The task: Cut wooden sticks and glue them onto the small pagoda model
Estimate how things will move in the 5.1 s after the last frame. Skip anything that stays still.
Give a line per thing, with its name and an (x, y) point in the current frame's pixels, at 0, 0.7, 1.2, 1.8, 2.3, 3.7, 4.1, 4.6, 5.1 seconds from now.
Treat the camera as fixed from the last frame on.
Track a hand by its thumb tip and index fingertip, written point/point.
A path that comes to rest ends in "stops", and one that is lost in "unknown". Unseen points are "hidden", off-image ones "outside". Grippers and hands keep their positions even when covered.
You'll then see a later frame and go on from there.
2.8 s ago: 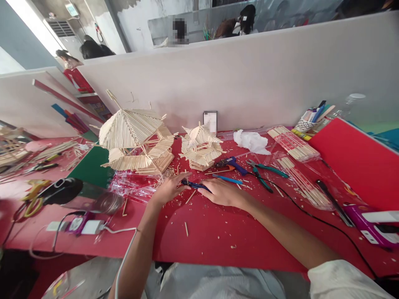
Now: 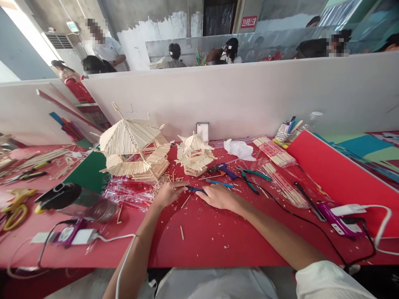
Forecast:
dark blue cutting pliers: (197, 190) (210, 193) (211, 201) (213, 208) stops
short wooden stick: (181, 187) (176, 183) (180, 183) (194, 188) (197, 189) (201, 187) (200, 185) (204, 184) (206, 181)
left hand: (188, 188)/(190, 185) (181, 184)/(184, 182) (184, 184)/(184, 183) (194, 188)/(194, 189) (198, 187)/(195, 189) (201, 185)/(199, 190) (201, 184)/(200, 188) (202, 186)/(205, 185) (206, 182)/(209, 182)
right hand: (198, 193)/(204, 195) (212, 196)/(214, 193) (209, 202)/(213, 193) (198, 190)/(196, 189) (199, 189)/(198, 191) (203, 186)/(201, 190) (204, 185)/(200, 185) (206, 185)/(203, 187) (206, 181)/(207, 182)

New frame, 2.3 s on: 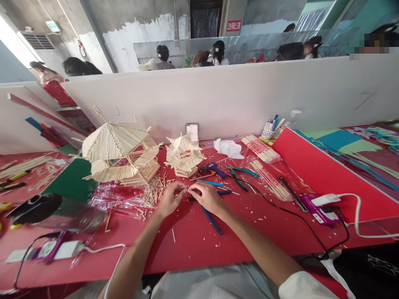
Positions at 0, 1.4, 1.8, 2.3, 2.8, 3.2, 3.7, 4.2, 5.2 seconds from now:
blue hot glue gun: (213, 168) (213, 168) (213, 168) (213, 168) (213, 168) (213, 168) (213, 168) (213, 167) (216, 159)
short wooden stick: (187, 190) (190, 189) (190, 186) (194, 186) (195, 182) (194, 184) (196, 186) (189, 182) (185, 178)
left hand: (188, 189)/(186, 191) (191, 186)/(190, 191) (191, 185)/(191, 189) (192, 187)/(196, 186) (195, 183)/(199, 183) (196, 185)/(197, 184) (196, 187)/(197, 188) (188, 182)/(189, 183) (183, 180)/(184, 178)
right hand: (189, 190)/(188, 192) (192, 188)/(191, 191) (193, 186)/(189, 186) (196, 186)/(192, 188) (195, 182)/(197, 182) (194, 182)/(198, 181) (196, 185)/(198, 181) (214, 170)/(217, 170) (210, 161)/(221, 167)

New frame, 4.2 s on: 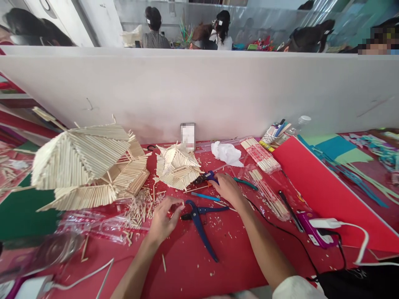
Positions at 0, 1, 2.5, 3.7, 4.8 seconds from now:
blue hot glue gun: (209, 177) (217, 184) (211, 180) (212, 177) (212, 176)
short wooden stick: (183, 203) (178, 200) (178, 197) (184, 192) (185, 191)
left hand: (181, 206)/(182, 204) (176, 203)/(177, 200) (177, 200)/(178, 198) (181, 194)/(183, 193) (182, 193)/(184, 190)
right hand: (211, 180)/(214, 180) (211, 188)/(222, 192) (204, 184)/(214, 191) (206, 181)/(215, 187) (206, 182)/(218, 185)

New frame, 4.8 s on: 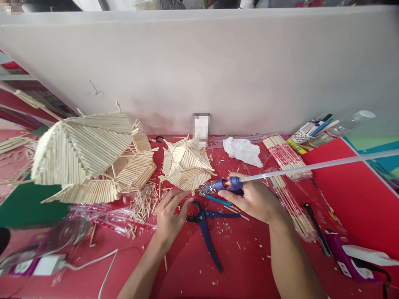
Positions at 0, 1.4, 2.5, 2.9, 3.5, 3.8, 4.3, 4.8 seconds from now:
blue hot glue gun: (227, 184) (228, 183) (235, 193) (225, 188) stops
short wooden stick: (193, 194) (189, 196) (163, 198) (172, 202) (172, 200) (174, 206) (181, 209) (183, 211)
left hand: (189, 197)/(191, 193) (183, 202)/(190, 196) (161, 200)/(167, 198) (167, 207)/(174, 206) (170, 203)/(175, 200) (174, 206)/(176, 201) (173, 208)/(174, 207) (176, 214)/(175, 213)
right hand: (218, 189)/(232, 194) (219, 188)/(220, 193) (232, 206)/(236, 206) (229, 199)/(230, 199) (224, 194)/(227, 190) (227, 192)/(228, 186) (191, 217)/(188, 214) (192, 212)/(190, 212)

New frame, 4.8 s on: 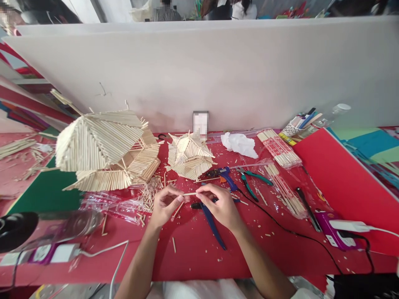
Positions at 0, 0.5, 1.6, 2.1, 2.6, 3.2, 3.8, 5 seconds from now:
short wooden stick: (190, 194) (192, 193) (180, 196) (180, 205) (181, 207) (171, 182) (191, 190) (194, 193)
left hand: (183, 196)/(182, 197) (187, 196)/(189, 198) (194, 197)/(180, 204) (197, 209)/(176, 208) (198, 212)/(176, 211) (173, 187)/(174, 193) (192, 202)/(193, 201) (191, 203)/(196, 200)
right hand: (197, 194)/(196, 195) (201, 195)/(201, 194) (211, 209)/(202, 211) (209, 217)/(196, 224) (208, 218)/(192, 223) (221, 199)/(206, 199) (200, 203)/(187, 192) (199, 202)/(190, 194)

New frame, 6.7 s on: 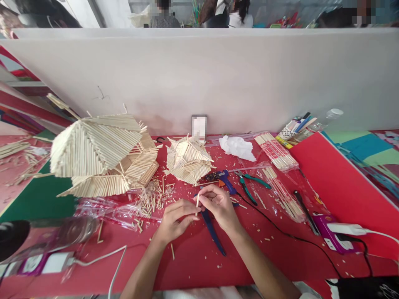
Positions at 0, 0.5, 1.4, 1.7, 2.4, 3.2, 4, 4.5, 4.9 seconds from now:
light blue pen: (214, 190) (214, 190) (214, 190) (214, 190) (214, 190) (215, 184) (220, 194) (232, 209) (221, 175)
short wooden stick: (198, 202) (193, 195) (193, 182) stops
left hand: (198, 218)/(202, 211) (195, 211)/(197, 205) (195, 189)/(191, 185) stops
right hand: (199, 197)/(199, 196) (196, 201)/(190, 190) (217, 188)/(212, 190) (216, 189)/(211, 191) (214, 189)/(210, 189) (217, 185)/(211, 187) (229, 201)/(217, 187) (226, 200)/(218, 205) (210, 180)/(206, 180)

